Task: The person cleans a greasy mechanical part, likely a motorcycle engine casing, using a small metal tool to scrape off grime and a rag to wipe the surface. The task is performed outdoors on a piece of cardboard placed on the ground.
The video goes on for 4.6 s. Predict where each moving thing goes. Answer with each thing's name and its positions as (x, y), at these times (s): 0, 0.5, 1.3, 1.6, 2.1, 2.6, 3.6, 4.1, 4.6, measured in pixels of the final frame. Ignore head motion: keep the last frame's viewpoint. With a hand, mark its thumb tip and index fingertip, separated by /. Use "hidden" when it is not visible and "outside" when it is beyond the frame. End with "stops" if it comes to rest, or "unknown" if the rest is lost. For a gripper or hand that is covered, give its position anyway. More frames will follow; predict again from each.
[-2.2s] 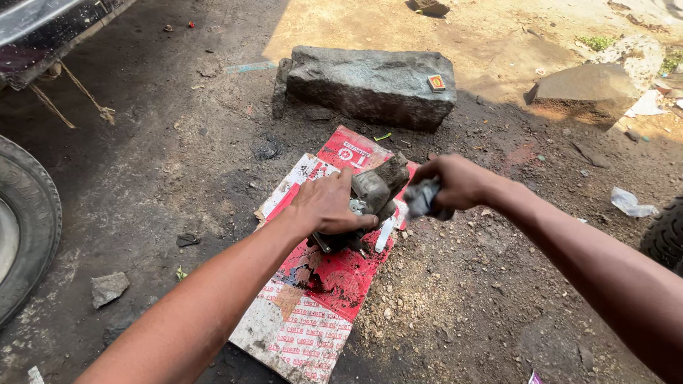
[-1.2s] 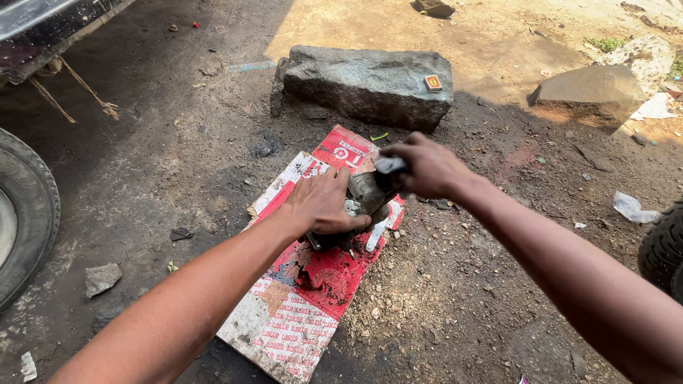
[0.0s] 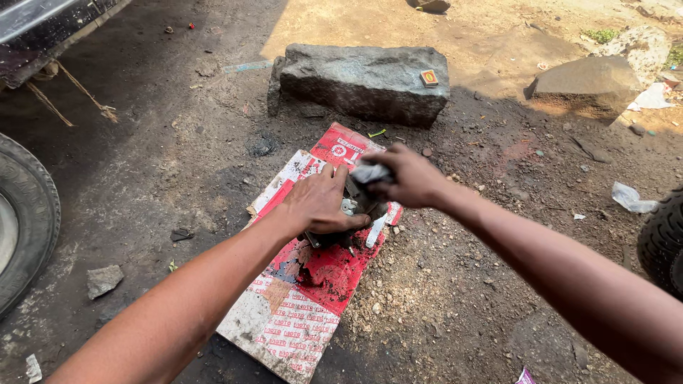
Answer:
grey rag: (370, 176) (367, 173) (401, 226) (438, 247) (430, 240) stops
small flat metal scraper: (375, 231) (375, 231) (375, 231) (375, 231) (375, 231) (399, 219) (382, 169) (389, 162) (384, 188)
left hand: (367, 224)/(338, 171) (359, 231)/(329, 181) (354, 234)/(326, 180) (356, 240)/(333, 173) (359, 233)/(335, 173) (356, 233)/(335, 176) (360, 232)/(335, 179) (357, 230)/(333, 178) (354, 230)/(331, 175)
right hand: (377, 191)/(365, 160) (379, 192)/(372, 161) (410, 227)/(396, 220) (439, 231)/(445, 228) (393, 222)/(374, 220) (410, 218)/(405, 217) (387, 167)/(390, 164) (395, 165)/(400, 165) (388, 177)/(389, 173)

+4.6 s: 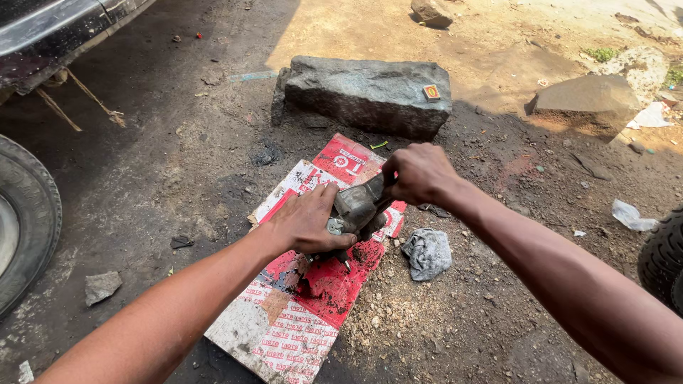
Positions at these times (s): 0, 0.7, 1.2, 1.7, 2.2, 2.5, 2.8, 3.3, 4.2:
small flat metal scraper: (382, 201) (375, 180) (396, 159) (387, 172) (389, 163) (382, 171) (386, 162) (371, 192) (379, 183)
left hand: (352, 241)/(330, 184) (351, 242)/(328, 189) (348, 242)/(327, 188) (342, 244)/(323, 192) (345, 243)/(324, 192) (344, 244)/(322, 198) (346, 243)/(326, 195) (350, 241)/(329, 193) (354, 239)/(332, 195)
right hand: (387, 188)/(388, 183) (381, 180)/(382, 173) (397, 156)/(406, 153) (386, 169)/(397, 163) (391, 155)/(401, 154) (385, 169)/(392, 162) (385, 165)/(390, 157) (377, 180)/(379, 174) (388, 171)/(389, 166)

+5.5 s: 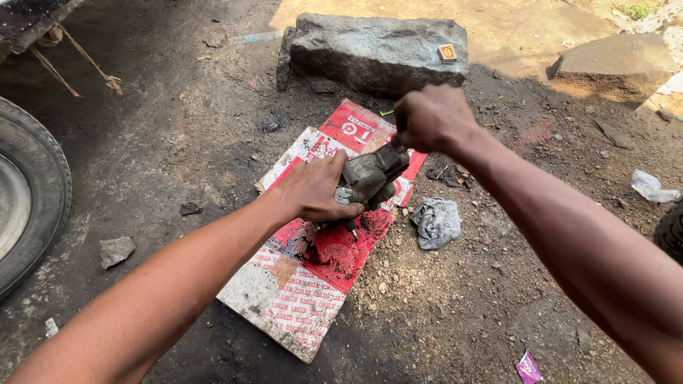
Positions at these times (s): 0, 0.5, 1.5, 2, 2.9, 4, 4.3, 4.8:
greasy metal engine part: (366, 179) (363, 181) (369, 177) (371, 175) (364, 179) (352, 184) stops
small flat metal scraper: (395, 147) (384, 163) (386, 146) (386, 156) (385, 166) (374, 177) (383, 170) (367, 179)
left hand: (359, 212)/(337, 164) (359, 211)/(337, 166) (362, 211)/(340, 167) (366, 207)/(344, 164) (356, 211)/(335, 169) (341, 218)/(326, 172) stops
right hand: (396, 140)/(402, 132) (384, 155)/(393, 144) (390, 144)/(399, 135) (391, 150)/(403, 143) (383, 161)/(399, 156) (372, 168)/(391, 166) (381, 164)/(403, 165) (368, 169)/(389, 172)

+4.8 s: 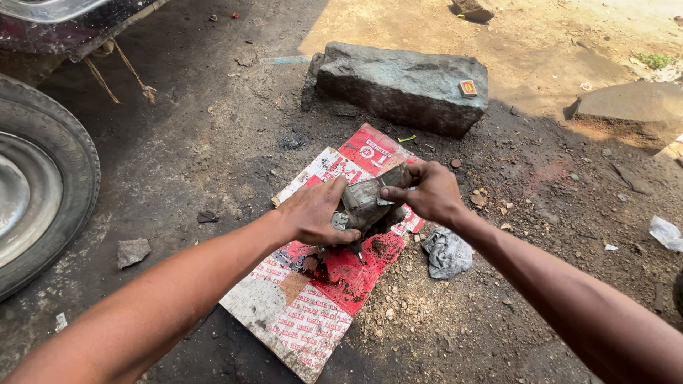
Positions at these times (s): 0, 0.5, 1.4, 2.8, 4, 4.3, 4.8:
small flat metal scraper: (385, 201) (390, 183) (366, 185) (368, 189) (369, 195) (368, 198) (368, 184)
right hand: (387, 191)/(408, 195) (386, 182)/(409, 180) (369, 182)/(380, 178) (378, 189)/(380, 184) (376, 193)/(379, 191) (377, 196)/(379, 192) (374, 185)/(377, 181)

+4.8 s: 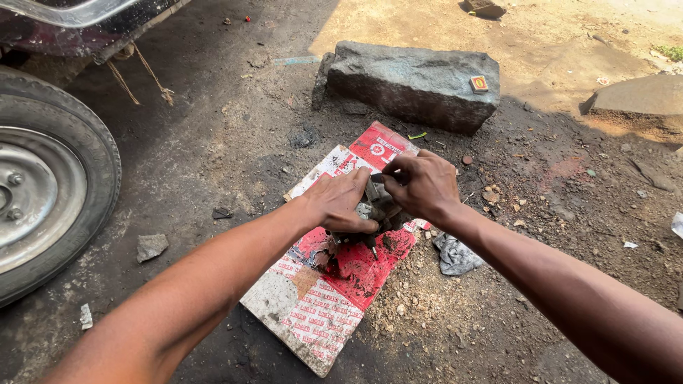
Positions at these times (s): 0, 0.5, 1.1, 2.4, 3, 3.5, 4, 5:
greasy metal engine part: (377, 204) (383, 199) (384, 198) (391, 197) (390, 196) (385, 202) (393, 196) (388, 195)
small flat metal scraper: (378, 178) (396, 175) (396, 176) (415, 188) (410, 180) (390, 187) (411, 174) (391, 181)
left hand: (371, 227)/(356, 187) (370, 228)/(356, 184) (374, 226)/(359, 185) (382, 225)/(366, 184) (380, 225)/(364, 183) (382, 225)/(368, 181) stops
right hand: (384, 179)/(386, 176) (398, 179)/(403, 174) (399, 186)/(403, 184) (413, 180)/(417, 176) (407, 183)/(414, 181) (399, 191)/(406, 186) (414, 179)/(416, 173) (398, 179)/(402, 181)

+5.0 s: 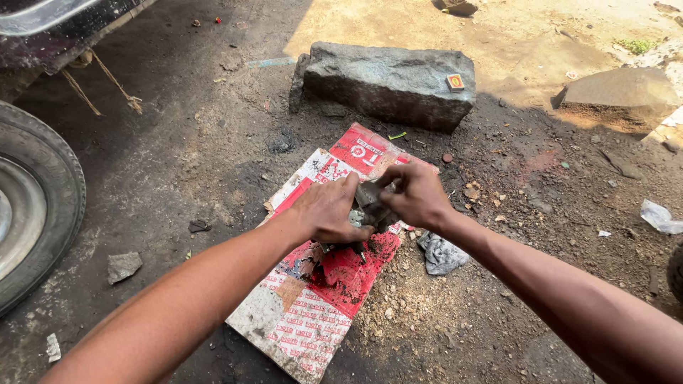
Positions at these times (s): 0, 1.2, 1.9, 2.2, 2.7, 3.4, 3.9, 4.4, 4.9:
small flat metal scraper: (374, 190) (396, 190) (397, 189) (398, 190) (398, 188) (397, 197) (393, 194) (385, 199) (376, 205)
right hand: (381, 188)/(385, 189) (398, 195)/(399, 193) (399, 196)/(398, 192) (400, 197)/(400, 194) (399, 194)/(400, 188) (398, 204)/(397, 199) (394, 204)/(396, 202) (395, 207)/(396, 204) (391, 211)/(391, 207)

